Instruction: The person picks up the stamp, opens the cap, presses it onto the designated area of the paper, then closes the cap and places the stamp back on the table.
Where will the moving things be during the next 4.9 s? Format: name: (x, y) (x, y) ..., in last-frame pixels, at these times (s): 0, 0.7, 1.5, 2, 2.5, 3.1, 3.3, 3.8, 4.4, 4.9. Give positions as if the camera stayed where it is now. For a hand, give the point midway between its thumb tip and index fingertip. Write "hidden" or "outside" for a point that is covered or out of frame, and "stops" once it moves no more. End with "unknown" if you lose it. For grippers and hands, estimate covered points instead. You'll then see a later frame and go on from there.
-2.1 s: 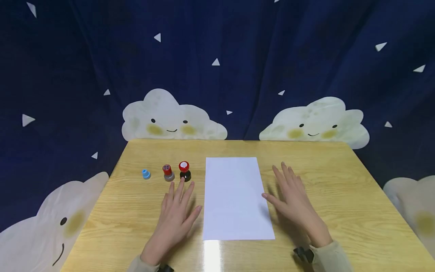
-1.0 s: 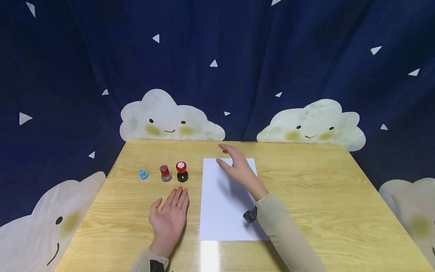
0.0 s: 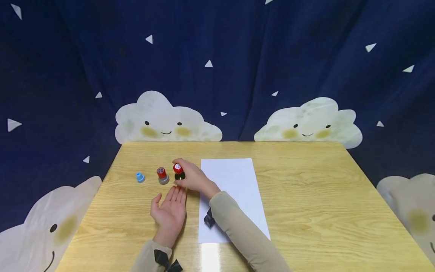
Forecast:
red and black stamp: (179, 172) (178, 171) (185, 166) (187, 168) (192, 177) (197, 186) (197, 189) (199, 188) (208, 168) (212, 164)
black stamp cap: (180, 179) (180, 179) (185, 173) (188, 177) (192, 185) (195, 197) (196, 200) stops
left hand: (170, 189) (170, 189) (173, 183) (177, 181) (186, 184) (194, 193) (194, 195) stops
right hand: (176, 171) (178, 172) (184, 167) (185, 170) (189, 177) (194, 184) (194, 186) (196, 185) (207, 165) (212, 160)

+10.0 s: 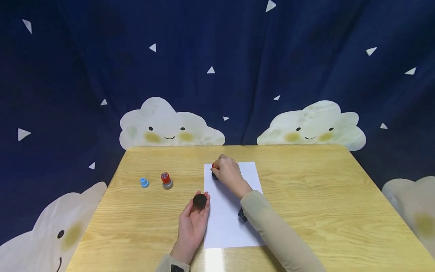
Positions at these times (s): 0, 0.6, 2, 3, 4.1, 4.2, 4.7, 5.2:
red and black stamp: (215, 170) (215, 170) (204, 188) (206, 189) (207, 190) (208, 191) stops
black stamp cap: (199, 201) (202, 201) (204, 198) (203, 197) (204, 199) (206, 200) stops
left hand: (197, 195) (201, 196) (202, 193) (202, 192) (203, 193) (203, 193) (205, 194) (207, 195)
right hand: (214, 169) (216, 169) (205, 188) (202, 186) (203, 190) (204, 191) (206, 191) (206, 193)

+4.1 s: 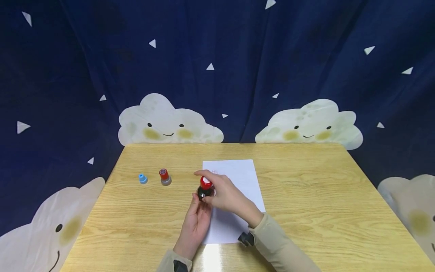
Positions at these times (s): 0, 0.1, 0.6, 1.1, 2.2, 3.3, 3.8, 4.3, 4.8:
red and black stamp: (205, 187) (207, 187) (207, 188) (208, 189) (210, 190) (212, 190) (216, 189) (233, 179) (268, 167)
black stamp cap: (203, 196) (204, 196) (205, 197) (207, 198) (208, 198) (211, 199) (215, 196) (232, 187) (265, 174)
left hand: (201, 190) (201, 190) (203, 190) (205, 191) (206, 193) (209, 192) (209, 193) (219, 187) (231, 191)
right hand: (201, 187) (202, 187) (204, 187) (204, 190) (206, 193) (209, 194) (214, 191) (230, 181) (265, 167)

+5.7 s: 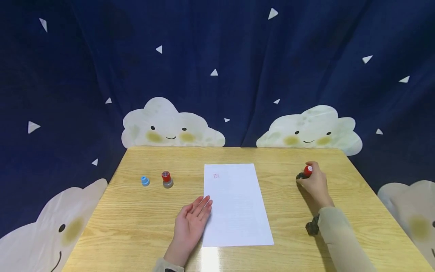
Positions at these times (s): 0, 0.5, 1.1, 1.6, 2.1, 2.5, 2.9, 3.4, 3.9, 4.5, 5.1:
left hand: (199, 199) (182, 199) (178, 196) (168, 196) (159, 200) (156, 197) (155, 196) (157, 193) (154, 193) (156, 191) (166, 188)
right hand: (304, 171) (302, 168) (303, 167) (277, 149) (194, 160) (165, 171) (162, 176) (166, 178) (167, 176) (166, 179) (167, 183)

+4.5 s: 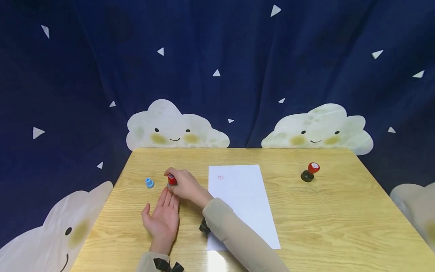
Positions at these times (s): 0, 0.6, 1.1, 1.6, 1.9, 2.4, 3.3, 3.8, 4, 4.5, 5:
red and gray stamp: (172, 181) (174, 185) (176, 189) (185, 198) (191, 201) (193, 201) (193, 201) (194, 202) (195, 201) (211, 180) (232, 166)
translucent gray stamp cap: (171, 187) (172, 191) (174, 195) (183, 205) (188, 207) (189, 208) (190, 209) (191, 211) (191, 211) (193, 209) (200, 209)
left hand: (160, 194) (170, 190) (174, 191) (184, 203) (189, 204) stops
right hand: (169, 181) (170, 186) (174, 190) (184, 201) (188, 203) (191, 204) (192, 205) (192, 204) (193, 203) (208, 183) (231, 167)

